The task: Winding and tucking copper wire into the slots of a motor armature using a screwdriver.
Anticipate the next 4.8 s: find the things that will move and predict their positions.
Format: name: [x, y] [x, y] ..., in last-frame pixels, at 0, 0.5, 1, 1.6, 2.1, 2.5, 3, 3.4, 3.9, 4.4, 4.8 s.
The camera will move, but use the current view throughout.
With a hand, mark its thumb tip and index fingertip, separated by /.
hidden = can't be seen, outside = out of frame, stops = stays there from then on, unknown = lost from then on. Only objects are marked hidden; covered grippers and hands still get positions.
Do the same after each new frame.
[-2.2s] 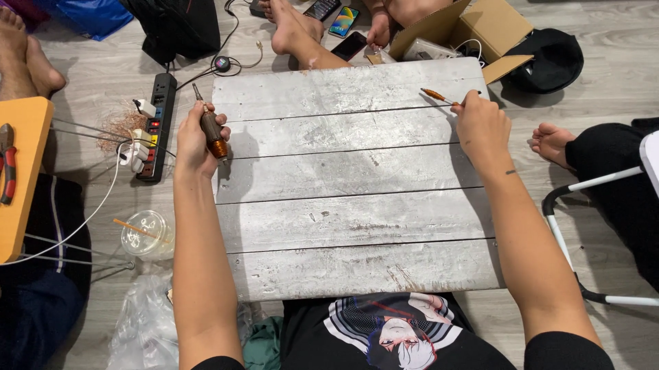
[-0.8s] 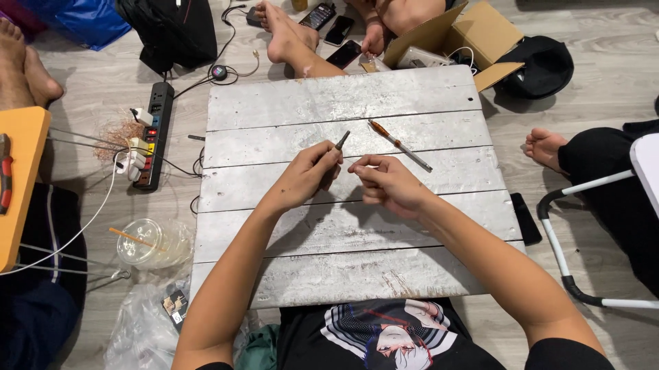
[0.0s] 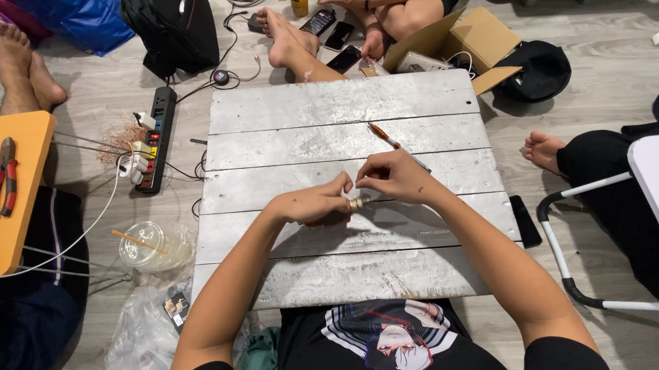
motor armature with copper windings: [340, 209] [333, 183] [336, 187] [344, 207] [325, 170] [340, 203] [331, 192] [331, 192] [329, 190] [339, 195] [336, 179]
left hand: [344, 205]/[346, 195] [336, 178]/[334, 167] [342, 178]/[340, 172] [352, 214]/[349, 198] [331, 177]/[326, 154] [354, 210]/[342, 192] [336, 196]/[336, 173] [346, 189]/[334, 177] [334, 205]/[336, 190] [329, 205]/[339, 182] [326, 195]/[332, 164]

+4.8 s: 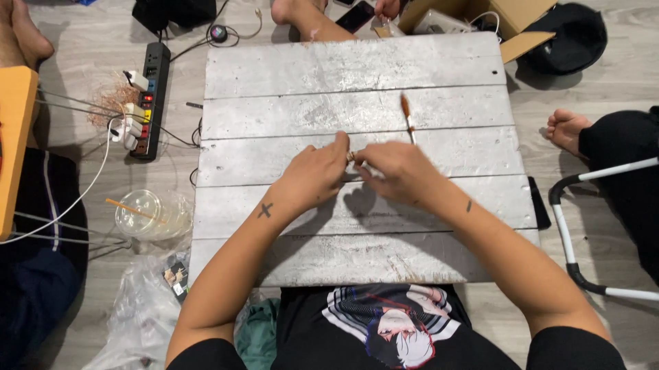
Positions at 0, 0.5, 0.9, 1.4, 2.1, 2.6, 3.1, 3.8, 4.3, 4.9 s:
motor armature with copper windings: [345, 158] [348, 186] [338, 161] [348, 191] [343, 169] [342, 164] [346, 190] [343, 170] [345, 176] [348, 193]
left hand: [334, 176]/[341, 143] [342, 197]/[348, 160] [339, 177]/[339, 149] [340, 201]/[349, 163] [345, 186]/[345, 159] [344, 181]/[344, 155] [349, 205]/[351, 175] [347, 186]/[345, 158] [352, 191]/[351, 165] [354, 209]/[355, 180]
right hand: [360, 168]/[359, 164] [367, 152]/[367, 150] [358, 180]/[358, 177] [363, 159]/[365, 158] [363, 160]/[361, 159] [358, 165]/[358, 163] [365, 151]/[363, 151] [366, 164]/[363, 165] [363, 171]/[361, 170] [364, 161]/[364, 161]

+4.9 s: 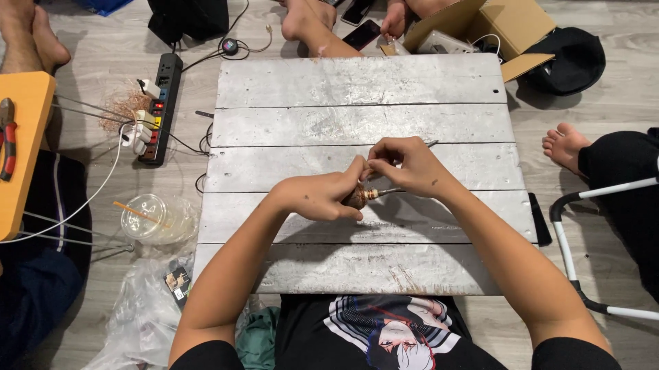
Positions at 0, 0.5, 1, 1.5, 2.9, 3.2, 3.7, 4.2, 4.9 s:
motor armature with copper windings: [354, 196] [344, 172] [341, 160] [347, 161] [335, 138] [331, 135] [359, 191] [356, 180] [343, 141]
left hand: [359, 213]/[361, 184] [353, 186]/[350, 160] [352, 173]/[356, 148] [355, 173]/[355, 155] [344, 152]/[338, 133] [341, 149]/[336, 123] [360, 206]/[365, 180] [352, 196]/[354, 173] [340, 156]/[341, 130]
right hand: [370, 165]/[370, 165] [367, 179]/[365, 178] [373, 169]/[370, 167] [376, 155]/[372, 153] [373, 168]/[364, 168] [372, 153]/[371, 162] [376, 155]/[374, 152] [374, 159]/[369, 160] [373, 174]/[371, 174]

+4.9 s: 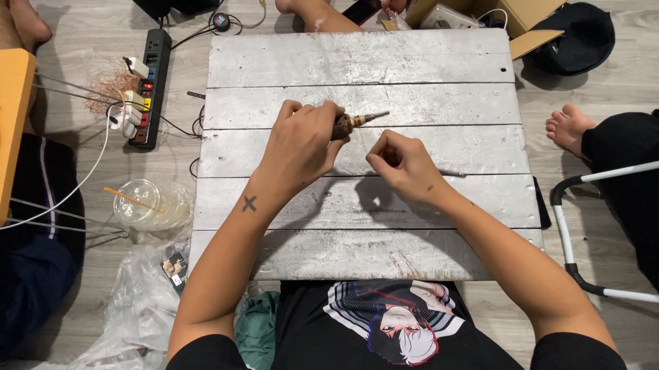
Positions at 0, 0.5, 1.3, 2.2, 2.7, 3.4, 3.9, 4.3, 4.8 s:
motor armature with copper windings: [341, 125] [358, 163] [351, 172] [349, 176] [342, 140] [344, 147] [347, 152] [344, 147] [327, 129]
orange-handled screwdriver: [430, 170] [430, 170] [430, 170] [430, 170] [430, 170] [430, 170] [430, 170] [430, 170] [389, 148]
left hand: [338, 142]/[338, 114] [354, 175]/[354, 153] [357, 183]/[357, 165] [357, 187]/[359, 171] [350, 152]/[350, 133] [351, 160]/[353, 139] [357, 158]/[361, 147] [362, 148]/[355, 145] [341, 127]/[337, 125]
right hand: [372, 160]/[370, 160] [380, 135]/[379, 134] [374, 135]/[374, 134] [375, 140]/[374, 140] [371, 154]/[369, 152] [369, 159]/[369, 157] [371, 148]/[369, 146] [370, 144]/[370, 143] [382, 148]/[380, 141]

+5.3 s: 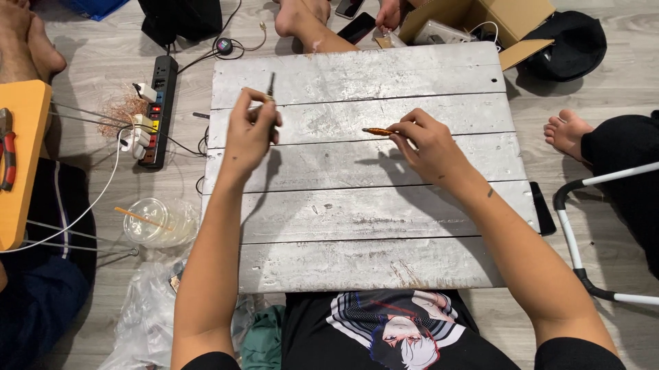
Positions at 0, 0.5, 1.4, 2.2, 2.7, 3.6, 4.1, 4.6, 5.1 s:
motor armature with copper windings: [268, 118] [215, 114] [284, 123] [337, 181] [325, 158] [333, 163] [333, 164] [340, 175] [332, 173]
orange-handled screwdriver: [399, 135] [429, 119] [427, 110] [434, 129] stops
left hand: [271, 102]/[272, 101] [208, 84]/[210, 83] [303, 122]/[299, 116] [351, 198]/[345, 173] [341, 171]/[330, 153] [342, 173]/[328, 164] [346, 172]/[332, 160] [347, 186]/[333, 172] [341, 187]/[334, 175]
right hand: [391, 134]/[389, 130] [421, 117]/[419, 116] [405, 124]/[405, 108] [359, 160]/[359, 158] [352, 171]/[351, 167] [351, 171]/[350, 169] [360, 164]/[356, 160] [355, 164]/[354, 162] [352, 167]/[350, 164]

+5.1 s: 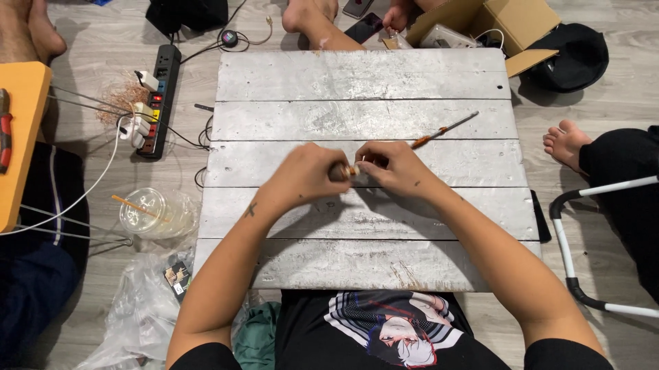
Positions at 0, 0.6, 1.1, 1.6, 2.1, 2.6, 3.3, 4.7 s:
motor armature with copper windings: [339, 172] [322, 151] [342, 177] [327, 162] [336, 168] [328, 156] [308, 131] [244, 108]
orange-handled screwdriver: [443, 131] [443, 131] [443, 131] [443, 131] [443, 131] [443, 131] [384, 153] [441, 124]
left hand: [347, 185]/[340, 173] [338, 167]/[330, 155] [350, 191]/[342, 181] [345, 178]/[340, 168] [349, 185]/[338, 173] [347, 164]/[345, 158] [329, 135]/[328, 132] [261, 99]/[262, 101]
right hand: [360, 165]/[357, 163] [358, 173]/[354, 173] [361, 169]/[361, 167] [354, 176]/[351, 172] [358, 172]/[359, 169] [357, 173]/[353, 167] [376, 153]/[371, 143] [422, 114]/[418, 108]

